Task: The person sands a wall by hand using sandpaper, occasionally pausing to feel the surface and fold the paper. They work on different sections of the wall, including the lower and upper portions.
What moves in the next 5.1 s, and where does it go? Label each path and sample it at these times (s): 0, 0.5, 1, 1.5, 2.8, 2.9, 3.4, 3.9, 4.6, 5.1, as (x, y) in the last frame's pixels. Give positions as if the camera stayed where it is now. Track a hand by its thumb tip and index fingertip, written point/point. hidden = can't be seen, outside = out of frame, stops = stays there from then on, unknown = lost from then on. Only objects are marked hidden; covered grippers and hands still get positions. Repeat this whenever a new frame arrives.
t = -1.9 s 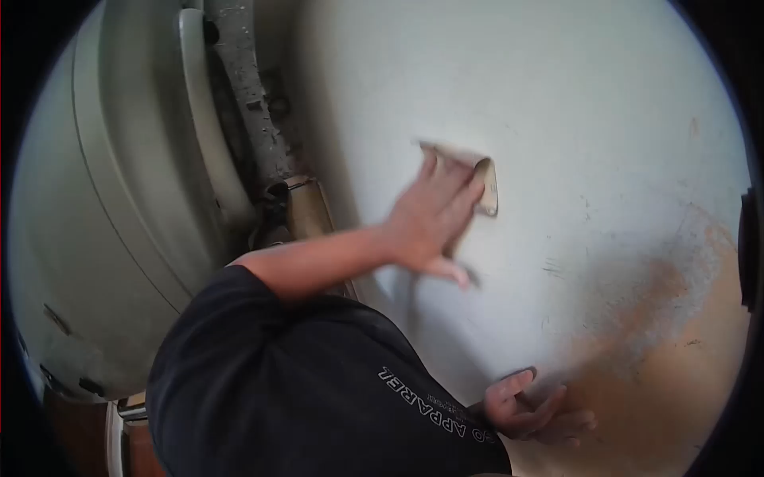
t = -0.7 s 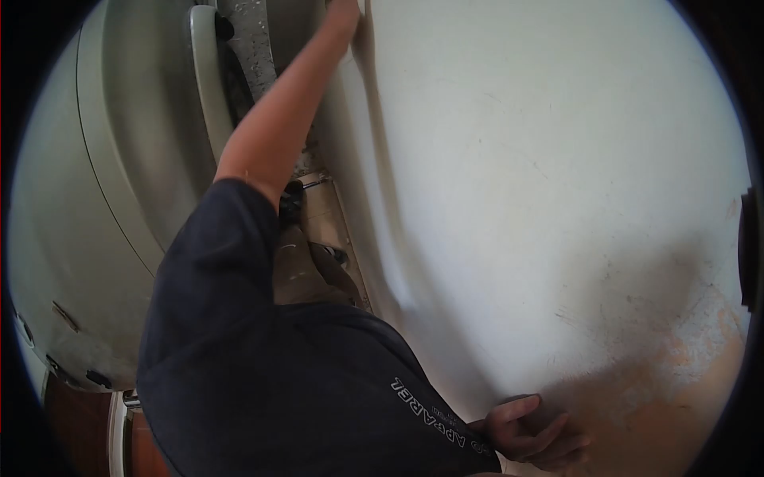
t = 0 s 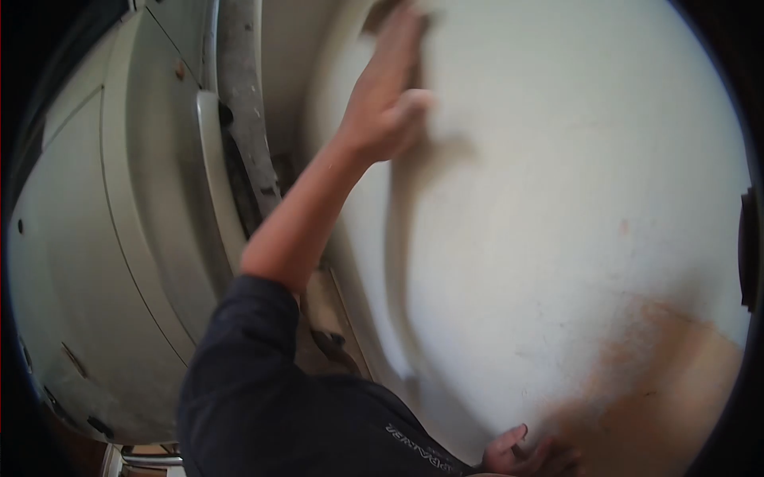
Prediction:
folded gray-brown sandpaper: (388, 14) (381, 158) (515, 302) (491, 282) outside outside (495, 464) (497, 458) (487, 446) (444, 413)
left hand: (442, 101)/(416, 17) (426, 253)/(390, 155) (474, 405)/(542, 302) (482, 317)/(516, 291) (433, 475)/(435, 439) (441, 475)/(445, 433) (524, 359)/(603, 255) (502, 165)/(458, 34) unknown
right hand: (529, 403)/(556, 413) (526, 427)/(554, 432) (523, 440)/(547, 441) (505, 446)/(527, 442) outside outside (474, 470)/outside (479, 464)/(497, 471) (476, 455)/(490, 451) (432, 436)/(448, 431)

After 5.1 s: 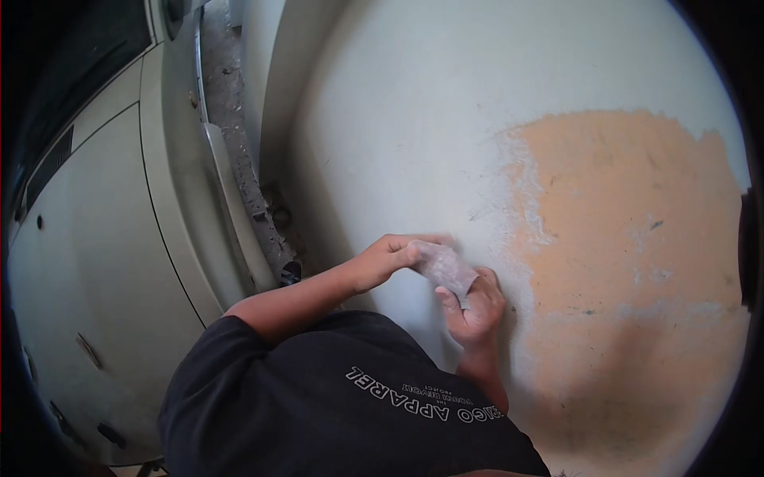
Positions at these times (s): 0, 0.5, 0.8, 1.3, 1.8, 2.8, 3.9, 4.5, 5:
folded gray-brown sandpaper: (443, 268) (351, 51) (364, 28) (386, 25) (377, 30) outside (335, 46) (339, 38) (325, 55)
left hand: (413, 244)/(440, 241) (361, 70)/(352, 58) (393, 38)/(368, 26) (426, 76)/(383, 22) (418, 50)/(380, 19) (498, 35)/outside (370, 48)/(336, 38) (372, 56)/(341, 34) (354, 62)/(343, 62)
right hand: (439, 287)/(450, 279) (463, 221)/(469, 199) (452, 205)/(456, 191) (447, 198)/(454, 184) (447, 190)/(454, 177) (445, 195)/(452, 187) stops

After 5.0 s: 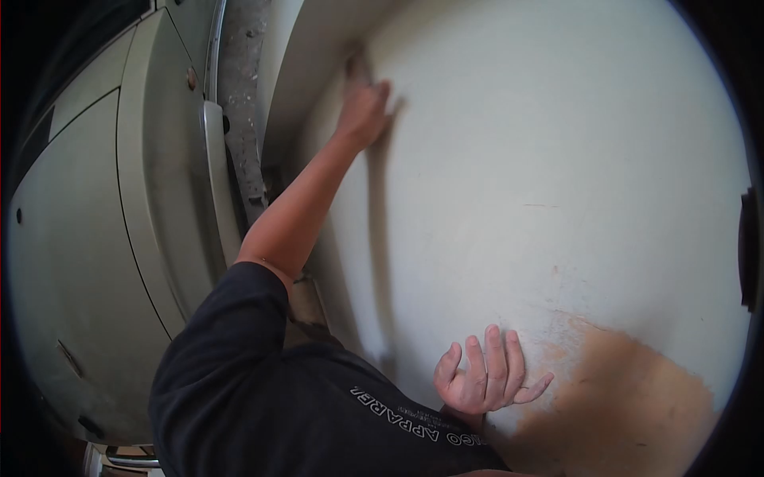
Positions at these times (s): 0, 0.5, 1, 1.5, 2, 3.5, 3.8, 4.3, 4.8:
folded gray-brown sandpaper: (357, 63) (353, 75) (385, 54) (364, 120) (416, 160) (420, 338) (456, 359) (493, 402) (454, 447)
left hand: (393, 84)/(378, 75) (394, 129)/(370, 88) (404, 94)/(384, 91) (395, 142)/(360, 106) (451, 208)/(419, 143) (454, 359)/(428, 309) (473, 403)/(471, 343) (466, 435)/(499, 405) (441, 457)/(461, 436)
right hand: (465, 343)/(472, 338) (462, 342)/(468, 339) (454, 342)/(464, 338) (458, 340)/(467, 334) (456, 342)/(462, 341) (452, 468)/(461, 468) (462, 451)/(475, 451) (463, 458)/(475, 457) (431, 459)/(445, 440)

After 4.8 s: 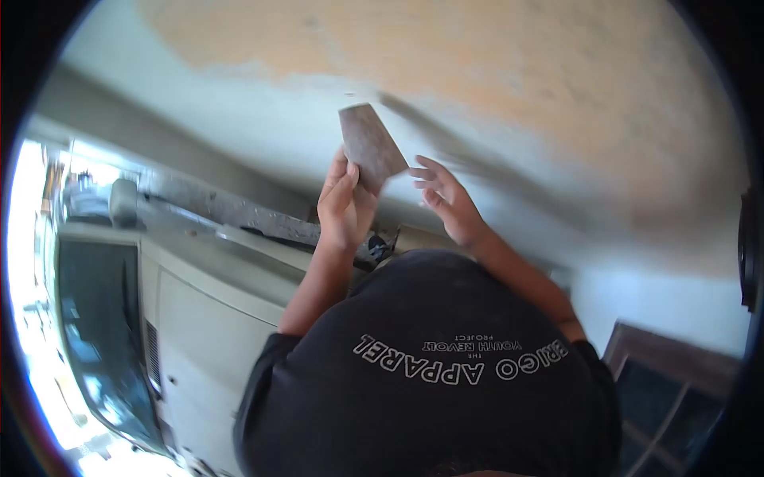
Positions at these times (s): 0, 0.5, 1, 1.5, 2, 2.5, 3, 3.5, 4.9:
folded gray-brown sandpaper: (371, 147) (514, 210) (596, 223) (567, 185) (576, 177) (620, 170) (658, 168) (643, 170) (560, 242)
left hand: (357, 166)/(359, 135) (464, 217)/(468, 173) (506, 150)/(527, 122) (506, 152)/(528, 125) (502, 152)/(524, 125) (507, 157)/(528, 127) (509, 152)/(531, 127) (509, 154)/(532, 129) (604, 200)/(639, 184)
right hand: (426, 188)/(428, 160) (516, 212)/(516, 201) (575, 203)/(599, 217) (521, 200)/(568, 185) (536, 197)/(579, 181) (565, 197)/(622, 180) (612, 187)/(675, 180) (622, 180)/(678, 182) (577, 238)/(554, 230)

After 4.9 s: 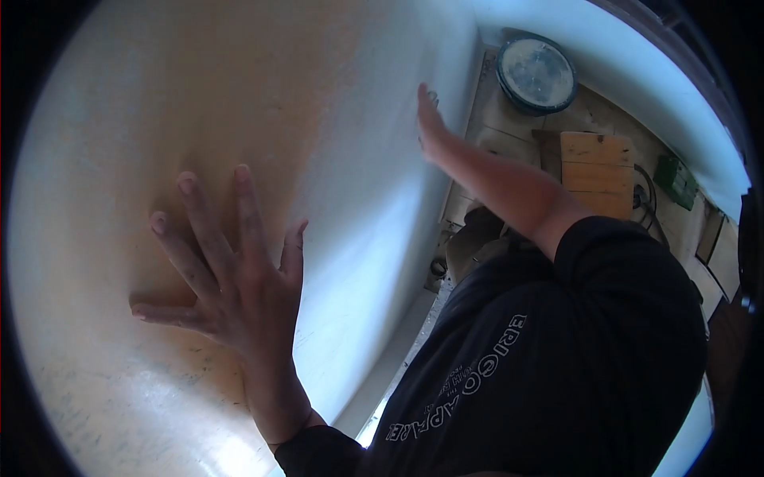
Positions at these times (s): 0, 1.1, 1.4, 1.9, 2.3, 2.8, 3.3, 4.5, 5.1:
folded gray-brown sandpaper: (430, 105) (430, 110) (434, 84) (407, 82) (395, 114) (367, 117) (372, 127) (369, 107) (374, 64)
left hand: (303, 222)/(241, 175) (380, 142)/(366, 76) (391, 100)/(370, 69) (400, 105)/(378, 69) (364, 117)/(345, 86) (325, 96)/(309, 89) (331, 113)/(327, 103) (343, 174)/(322, 171) (341, 173)/(319, 172)
right hand: (418, 88)/(417, 108) (447, 75)/(418, 84) (463, 66)/(420, 76) (424, 53)/(386, 55) (427, 68)/(393, 74) (408, 92)/(398, 69) (393, 94)/(404, 84) (373, 123)/(363, 89) (341, 96)/(380, 50)

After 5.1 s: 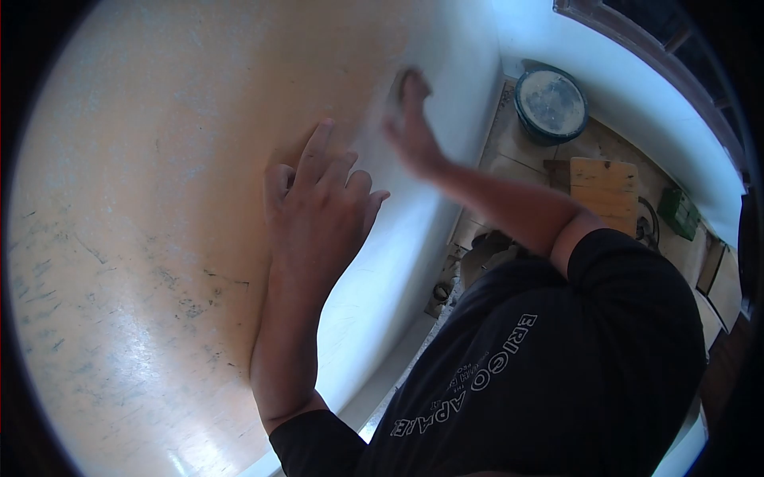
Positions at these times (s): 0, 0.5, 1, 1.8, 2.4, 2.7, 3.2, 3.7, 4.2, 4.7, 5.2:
folded gray-brown sandpaper: (409, 89) (420, 58) (402, 138) hidden hidden (416, 91) (420, 38) (421, 107) (414, 140) (415, 139) (363, 259)
left hand: (375, 196)/(355, 192) (370, 181)/(352, 184) (370, 175)/(353, 184) (373, 182)/(354, 183) (374, 183)/(355, 186) (373, 189)/(353, 192) (374, 182)/(351, 194) (371, 179)/(353, 192) (375, 178)/(354, 190) (372, 178)/(352, 189) (366, 183)/(351, 182)
right hand: (376, 119)/(415, 76) (393, 73)/(426, 46) (379, 188)/(404, 126) unknown

